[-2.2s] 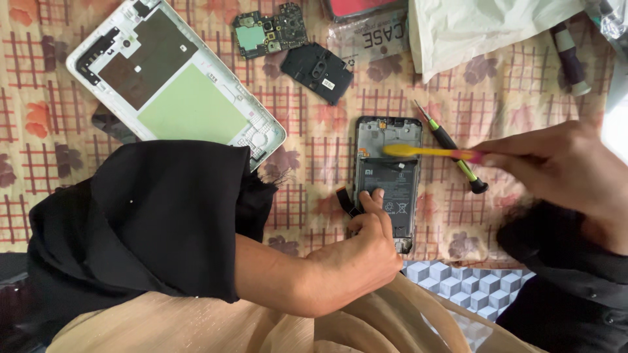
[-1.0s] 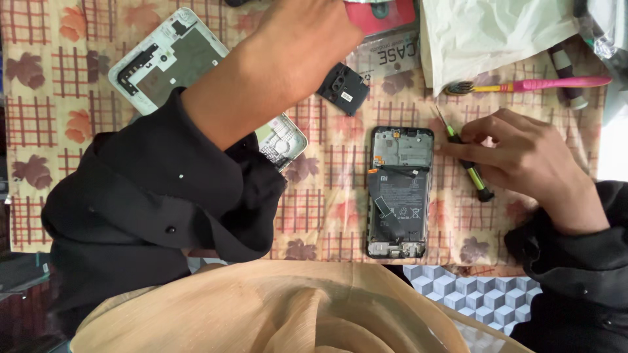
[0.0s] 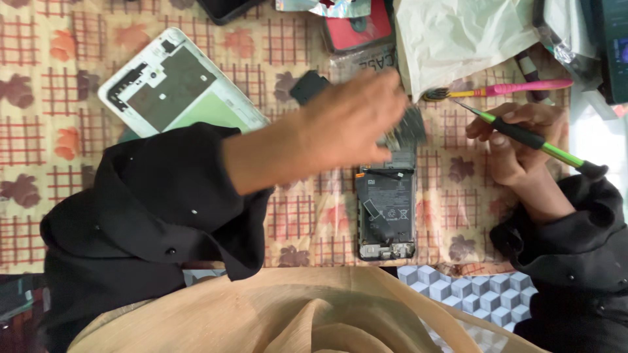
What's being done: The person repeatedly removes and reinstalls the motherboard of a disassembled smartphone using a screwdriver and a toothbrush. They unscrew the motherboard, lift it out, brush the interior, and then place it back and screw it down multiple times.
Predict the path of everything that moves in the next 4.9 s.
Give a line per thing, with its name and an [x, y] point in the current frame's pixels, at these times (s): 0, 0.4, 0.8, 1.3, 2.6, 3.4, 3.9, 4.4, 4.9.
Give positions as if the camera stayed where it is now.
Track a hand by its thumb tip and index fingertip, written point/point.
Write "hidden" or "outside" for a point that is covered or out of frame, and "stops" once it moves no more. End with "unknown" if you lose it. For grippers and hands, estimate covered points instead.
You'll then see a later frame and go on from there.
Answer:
green and black screwdriver: [530, 140] [514, 143] [475, 175] [439, 191] [424, 155] [428, 195] [387, 206] stops
phone motherboard: [400, 130] [391, 147] [387, 146] stops
left hand: [372, 153]/[372, 103] [375, 159]/[381, 123] [370, 144]/[385, 122] [374, 157]/[383, 132] [373, 153]/[384, 105] [357, 174]/[399, 67] [364, 159]/[398, 86] [353, 160]/[396, 97] [361, 160]/[392, 101]
right hand: [495, 131]/[515, 117] [479, 122]/[498, 113] [435, 174]/[443, 165] [411, 185]/[422, 192] [399, 150]/[408, 143] [397, 210]/[413, 204] [392, 209]/[378, 204] stops

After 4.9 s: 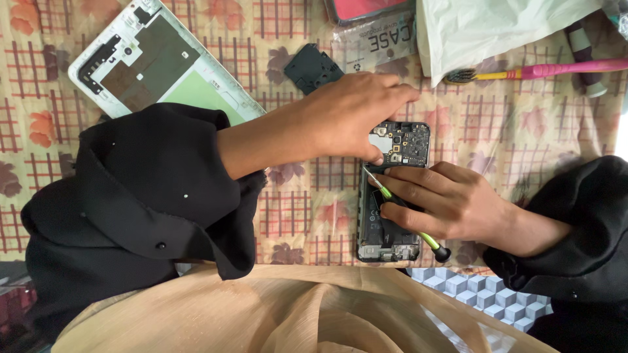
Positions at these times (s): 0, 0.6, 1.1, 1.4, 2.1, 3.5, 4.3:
green and black screwdriver: [404, 212] [404, 216] [405, 216] [406, 215] [425, 260] stops
left hand: [373, 155]/[411, 93] [370, 155]/[397, 123] [376, 156]/[399, 119] [371, 159]/[398, 119] [374, 151]/[397, 125] [369, 162]/[402, 117] [373, 163]/[402, 106]
right hand: [402, 210]/[387, 205] [401, 211]/[387, 206] [403, 212]/[386, 206] [405, 211]/[388, 205] [410, 247]/[407, 249] [404, 247]/[400, 246] [405, 246]/[397, 245]

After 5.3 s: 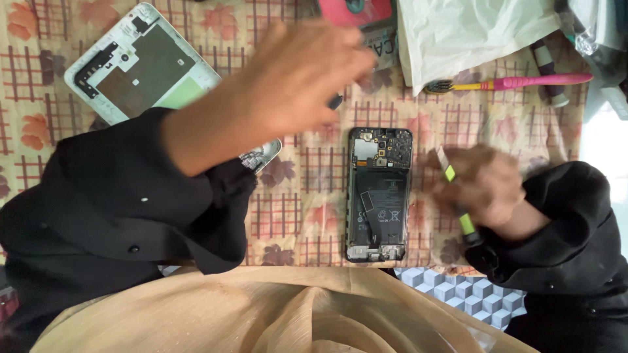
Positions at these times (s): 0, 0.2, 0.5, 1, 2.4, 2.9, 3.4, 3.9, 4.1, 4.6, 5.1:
green and black screwdriver: [458, 196] [479, 169] [487, 170] [523, 116] [455, 143] [451, 142] [440, 145] [443, 149] [441, 154] [450, 152] [456, 137]
black plastic motherboard cover: [314, 91] [315, 93] [319, 88] [383, 143] [386, 144] stops
left hand: [341, 124]/[363, 75] [282, 87]/[315, 48] [295, 97]/[313, 53] [364, 165]/[363, 109] [366, 160]/[351, 126] [374, 162]/[398, 131] [375, 161]/[396, 132] [375, 160]/[396, 131] [377, 160]/[398, 129] [364, 169]/[397, 118] [368, 164]/[369, 118]
right hand: [426, 187]/[432, 183] [445, 154]/[468, 148] [456, 153]/[464, 135] [478, 132]/[597, 93] [429, 150]/[511, 147] [416, 148]/[492, 123] [416, 162]/[468, 128] [422, 184]/[433, 168] [425, 169]/[432, 143] [427, 172]/[444, 143] [450, 158]/[450, 121]

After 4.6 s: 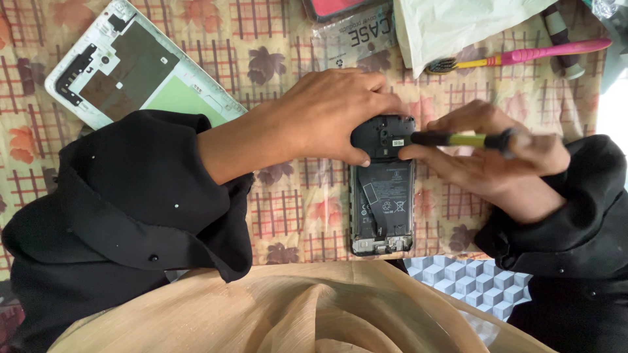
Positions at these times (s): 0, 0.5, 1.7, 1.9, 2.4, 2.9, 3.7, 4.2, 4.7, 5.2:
green and black screwdriver: [449, 140] [454, 124] [468, 132] [470, 134] [468, 141] [452, 135] [440, 147] [430, 137] [440, 152] [429, 146]
left hand: [361, 163]/[392, 108] [365, 157]/[363, 110] [366, 177]/[356, 109] [369, 169]/[378, 111] [375, 160]/[405, 128] [374, 159]/[403, 130] [374, 160]/[395, 128] [376, 162]/[391, 127] [359, 178]/[373, 115] [362, 158]/[366, 117]
right hand: [426, 161]/[442, 131] [450, 147]/[447, 108] [425, 132]/[537, 124] [426, 133]/[540, 130] [433, 149]/[495, 123] [460, 163]/[439, 124] [417, 151]/[483, 138] [417, 154]/[459, 134] [416, 168]/[468, 153] [418, 161]/[473, 155]

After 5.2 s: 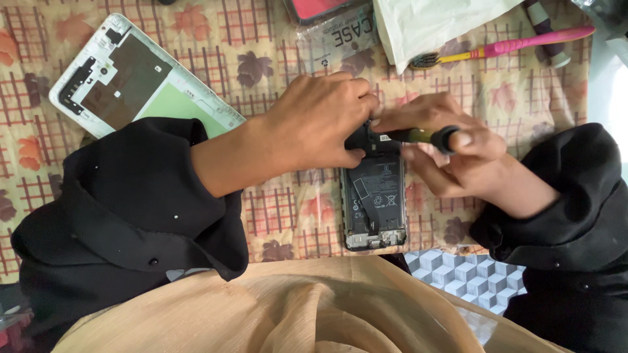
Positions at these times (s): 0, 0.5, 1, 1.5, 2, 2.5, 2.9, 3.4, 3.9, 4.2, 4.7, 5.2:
green and black screwdriver: [412, 136] [427, 118] [452, 121] [472, 125] [490, 149] [480, 135] [484, 137] [459, 157] [453, 166] [455, 168] [423, 184] [457, 151]
black plastic motherboard cover: [372, 134] [375, 128] [378, 130] [378, 129] [379, 131] [388, 122] [383, 107] [331, 94] [282, 81] stops
left hand: [353, 153]/[355, 111] [354, 145]/[347, 113] [354, 142]/[334, 124] [359, 159]/[344, 116] [356, 155]/[338, 117] [351, 134]/[342, 122] [333, 108]/[360, 74] [276, 115]/[310, 48] [358, 133]/[393, 119] [349, 136]/[389, 119] [350, 135]/[388, 119] [350, 179]/[387, 114]
right hand: [405, 152]/[450, 141] [410, 128]/[438, 98] [424, 127]/[505, 119] [433, 130]/[480, 100] [436, 145]/[479, 105] [431, 152]/[461, 106] [447, 146]/[465, 106] [455, 164]/[421, 143] [434, 157]/[417, 160] [443, 160]/[423, 162] [409, 183]/[402, 169] [449, 137]/[436, 134]

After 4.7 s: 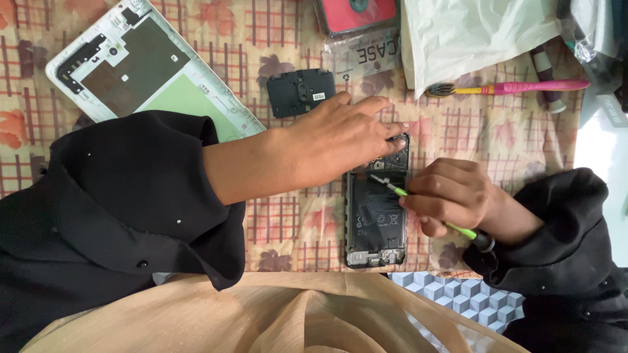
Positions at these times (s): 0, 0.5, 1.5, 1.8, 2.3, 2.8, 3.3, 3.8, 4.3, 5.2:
yellow and pink toothbrush: [507, 88] [507, 88] [507, 88] [507, 88] [507, 88] [507, 88] [511, 89] [530, 88] [429, 168] [436, 147]
green and black screwdriver: [432, 212] [470, 183] [474, 168] [469, 170] [465, 173] [466, 162] [436, 160] stops
phone motherboard: [383, 157] [383, 157] [389, 154] [390, 152] [395, 154] [366, 102] [300, 79] [294, 76] [287, 74] [287, 74]
left hand: [361, 154]/[400, 144] [357, 198]/[401, 139] [374, 180]/[384, 128] [370, 173]/[377, 114] [374, 178]/[382, 116] [363, 103]/[355, 87] [299, 65]/[295, 50] [327, 84]/[351, 39] [338, 243]/[364, 199] [324, 231]/[348, 201]
right hand: [419, 209]/[412, 195] [464, 170]/[450, 164] [465, 157]/[457, 144] [456, 160]/[452, 149] [454, 162]/[450, 151] [451, 159]/[454, 144] [489, 89]/[504, 82] [525, 79]/[514, 83] [449, 161]/[445, 163] [455, 151]/[442, 149]

